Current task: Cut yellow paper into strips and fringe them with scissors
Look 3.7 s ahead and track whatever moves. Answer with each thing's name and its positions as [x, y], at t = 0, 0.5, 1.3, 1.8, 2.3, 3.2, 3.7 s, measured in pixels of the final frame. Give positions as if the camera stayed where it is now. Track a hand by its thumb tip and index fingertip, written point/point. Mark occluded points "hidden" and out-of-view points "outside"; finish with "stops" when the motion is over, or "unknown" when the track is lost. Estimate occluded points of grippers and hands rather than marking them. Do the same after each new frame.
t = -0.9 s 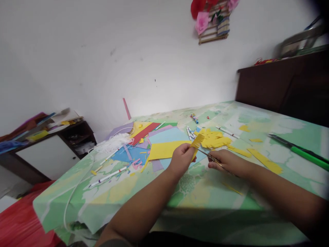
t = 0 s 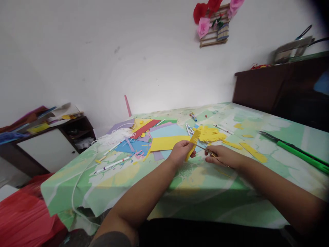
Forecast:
right hand: [205, 159]/[206, 157] [207, 160]/[210, 159] [209, 161]/[214, 160] stops

